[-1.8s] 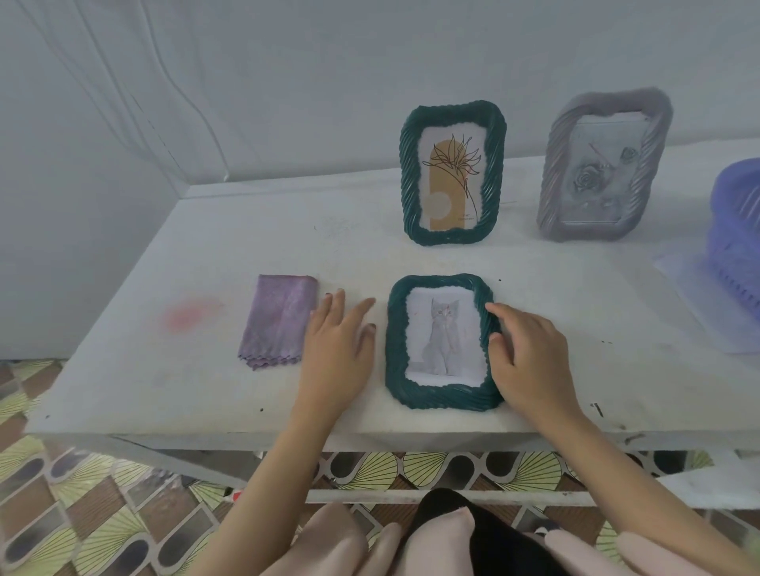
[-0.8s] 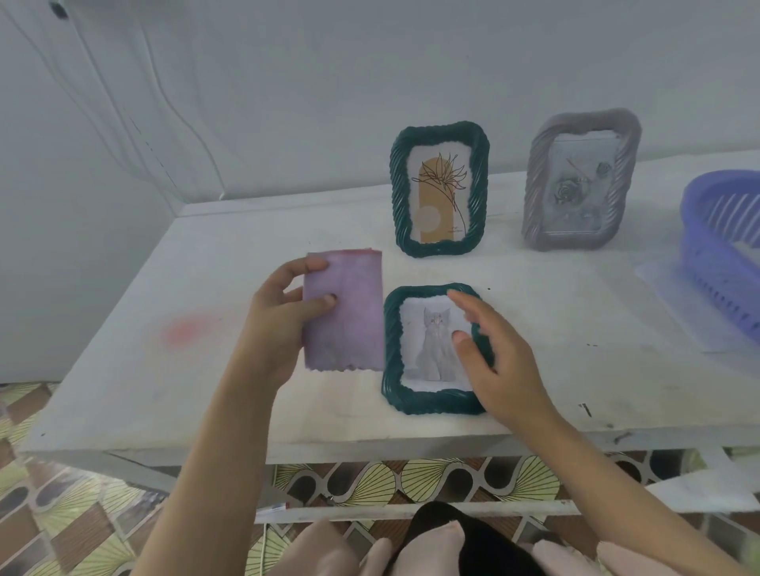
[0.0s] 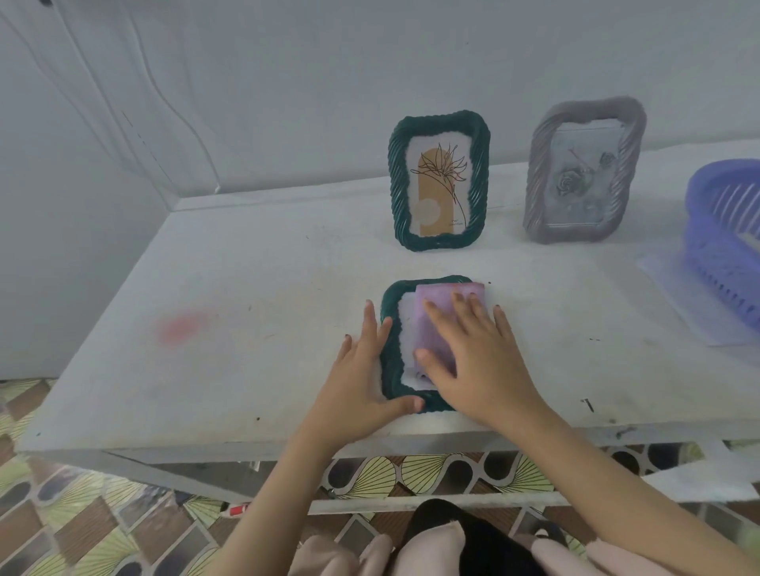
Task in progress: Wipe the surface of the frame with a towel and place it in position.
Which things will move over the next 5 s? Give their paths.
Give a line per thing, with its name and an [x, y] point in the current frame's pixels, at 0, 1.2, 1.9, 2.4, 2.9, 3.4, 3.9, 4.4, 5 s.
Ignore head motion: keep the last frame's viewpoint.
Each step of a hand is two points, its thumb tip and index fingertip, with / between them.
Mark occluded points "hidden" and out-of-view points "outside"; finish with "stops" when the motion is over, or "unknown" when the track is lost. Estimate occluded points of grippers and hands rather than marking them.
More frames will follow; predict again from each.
green frame with cat picture: [430, 344] [431, 338] [432, 340] [438, 340] [433, 342] [425, 325] [414, 302] [393, 287] [302, 198]
purple towel: [444, 318] [448, 355] [468, 352] [524, 333] [551, 306] stops
left hand: [434, 398]/[374, 297] [430, 400]/[397, 315] [429, 399]/[397, 316] [431, 401]/[397, 317] [427, 381]/[392, 306] [364, 321]/[356, 291] [358, 288]/[309, 228] [334, 286]/[284, 223] [255, 212]/[233, 143]
right hand: [421, 345]/[427, 292] [454, 390]/[424, 368] [464, 383]/[441, 359] [541, 312]/[524, 295] [471, 330]/[478, 294] [468, 327]/[478, 280] [463, 276]/[481, 226] [457, 241]/[460, 191] [337, 124]/[328, 102]

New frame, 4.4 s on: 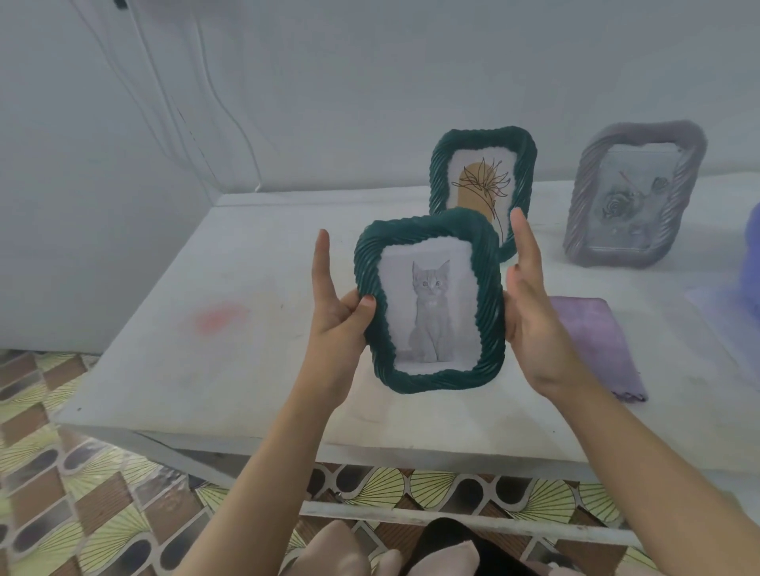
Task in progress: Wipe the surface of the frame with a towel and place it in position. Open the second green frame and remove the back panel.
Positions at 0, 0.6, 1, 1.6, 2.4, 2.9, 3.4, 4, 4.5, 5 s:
green frame with cat picture: [431, 300] [346, 206] [346, 190] [354, 202] stops
second green frame: [483, 184] [483, 184] [483, 184] [483, 184] [483, 193] [504, 227] [478, 251] [470, 309] [465, 349] [466, 350]
brown back panel: hidden hidden hidden hidden hidden hidden hidden [468, 309] [464, 347] [464, 349]
left hand: [371, 294]/[329, 229] [297, 215]/[285, 147] [302, 196]/[294, 132] [310, 203]/[305, 144] [442, 203]/[436, 151] [436, 237]/[437, 185] [487, 228]/[504, 201] [412, 274]/[418, 241] [413, 317]/[414, 292] [428, 287]/[423, 259]
right hand: [504, 261]/[508, 210] [387, 136]/[380, 113] [386, 128]/[365, 122] [387, 157]/[384, 134] [527, 203]/[540, 163] [555, 226]/[575, 168] [484, 273]/[508, 208] [517, 295]/[520, 252] [507, 335]/[513, 289] [488, 285]/[492, 250]

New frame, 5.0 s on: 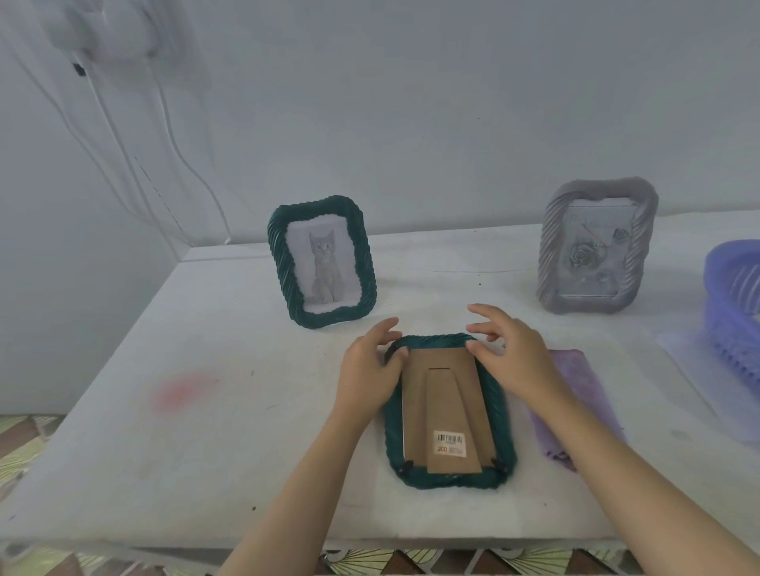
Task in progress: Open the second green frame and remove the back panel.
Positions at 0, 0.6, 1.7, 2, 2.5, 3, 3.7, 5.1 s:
left hand: [406, 347]/[399, 316] [440, 425]/[404, 331] [435, 425]/[404, 345] [433, 423]/[406, 339] [430, 430]/[414, 357] [427, 495]/[425, 461] [426, 493]/[422, 490] [448, 469]/[404, 378]
right hand: [466, 342]/[467, 305] [450, 410]/[467, 327] [453, 408]/[464, 342] [455, 406]/[463, 339] [462, 424]/[459, 352] [499, 509]/[489, 458] [496, 490]/[486, 474] [474, 431]/[487, 377]

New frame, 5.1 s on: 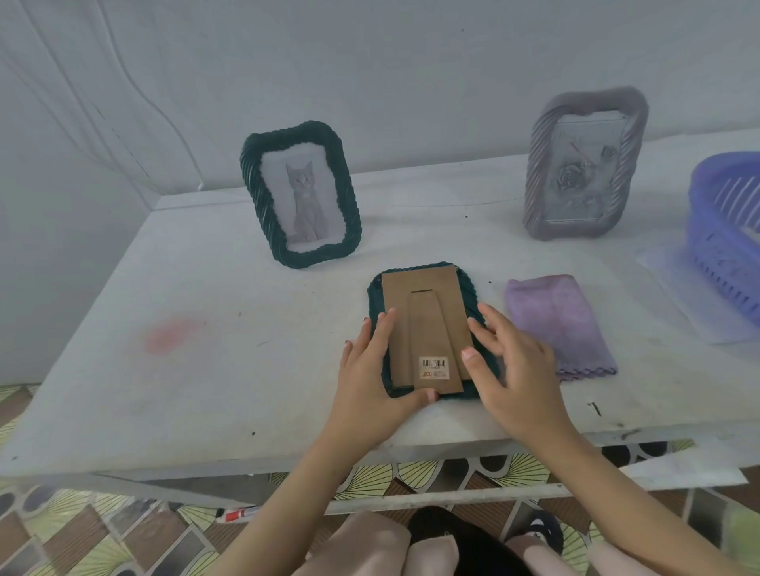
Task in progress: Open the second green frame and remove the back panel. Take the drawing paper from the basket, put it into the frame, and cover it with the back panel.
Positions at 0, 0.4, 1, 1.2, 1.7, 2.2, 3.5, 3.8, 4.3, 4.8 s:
brown back panel: [427, 328] [429, 326] [434, 322] [428, 320] [317, 335] [314, 349] [303, 348] stops
paper with orange flower print and white back: hidden hidden hidden hidden [425, 320] [425, 320] [431, 332] [433, 335] [433, 335] [460, 317]
left hand: [438, 384]/[392, 303] [441, 387]/[412, 317] [431, 390]/[411, 324] [408, 374]/[395, 313] [302, 389]/[292, 325] [311, 369]/[311, 313] [393, 373]/[386, 314] [393, 373]/[385, 314] [393, 374]/[386, 314] [407, 349]/[412, 304]
right hand: [462, 347]/[474, 298] [467, 341]/[477, 295] [462, 339]/[466, 297] [455, 335]/[458, 291] [352, 339]/[341, 300] [396, 328]/[393, 297] [462, 312]/[475, 281] [472, 307]/[480, 279] [446, 324]/[479, 281] [497, 303]/[482, 292]

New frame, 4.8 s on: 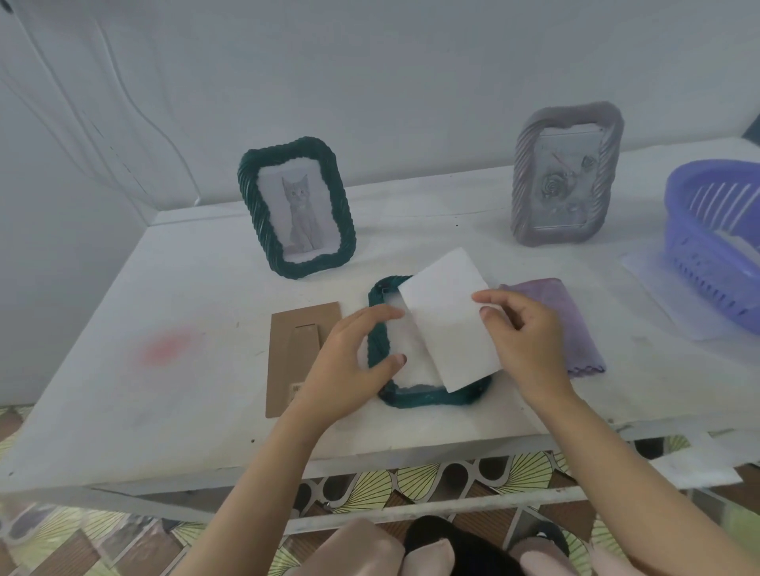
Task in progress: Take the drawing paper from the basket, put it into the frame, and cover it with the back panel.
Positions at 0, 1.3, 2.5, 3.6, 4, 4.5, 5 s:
paper with orange flower print and white back: [451, 318] [666, 275] [678, 312] stops
paper with line drawing and white back: hidden hidden outside outside outside [645, 302] [459, 318]
purple plastic basket: [717, 238] outside [709, 242] stops
left hand: [402, 352]/[405, 308] [635, 298]/[636, 274] [687, 269]/[679, 247] outside [702, 237]/[725, 211] [473, 302]/[489, 278] [391, 315]/[397, 308]
right hand: [488, 306]/[472, 295] outside outside outside outside [557, 287]/[570, 259] [462, 309]/[456, 301]

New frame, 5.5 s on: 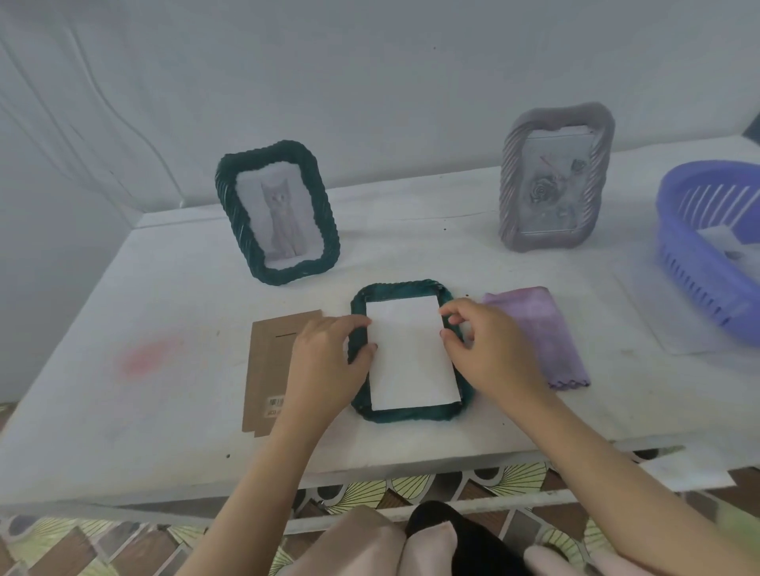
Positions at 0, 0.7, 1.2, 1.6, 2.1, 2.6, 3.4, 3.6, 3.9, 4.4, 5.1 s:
brown back panel: [275, 369] [275, 369] [275, 369] [286, 369] [299, 338] [385, 322] [422, 342] [416, 345] [415, 347] [415, 350] [413, 355]
paper with line drawing and white back: [411, 352] [396, 356] [380, 360] [380, 360] [380, 360] [380, 360] hidden hidden hidden hidden hidden
left hand: [372, 341]/[369, 318] [382, 354]/[367, 320] [287, 362]/[281, 331] [278, 387]/[256, 343] [277, 372]/[272, 338] [358, 336]/[351, 297] [404, 380]/[388, 320] [406, 414]/[379, 318] [394, 442]/[369, 316] [395, 427]/[365, 315] [401, 382]/[380, 328]
right hand: [446, 325]/[439, 306] [433, 345]/[436, 310] [379, 348]/[373, 318] [300, 372]/[296, 327] [330, 343]/[330, 308] [418, 323]/[410, 296] [453, 330]/[440, 309] [448, 337]/[438, 315] [444, 342]/[439, 317] [443, 341]/[443, 306] [437, 352]/[433, 312]

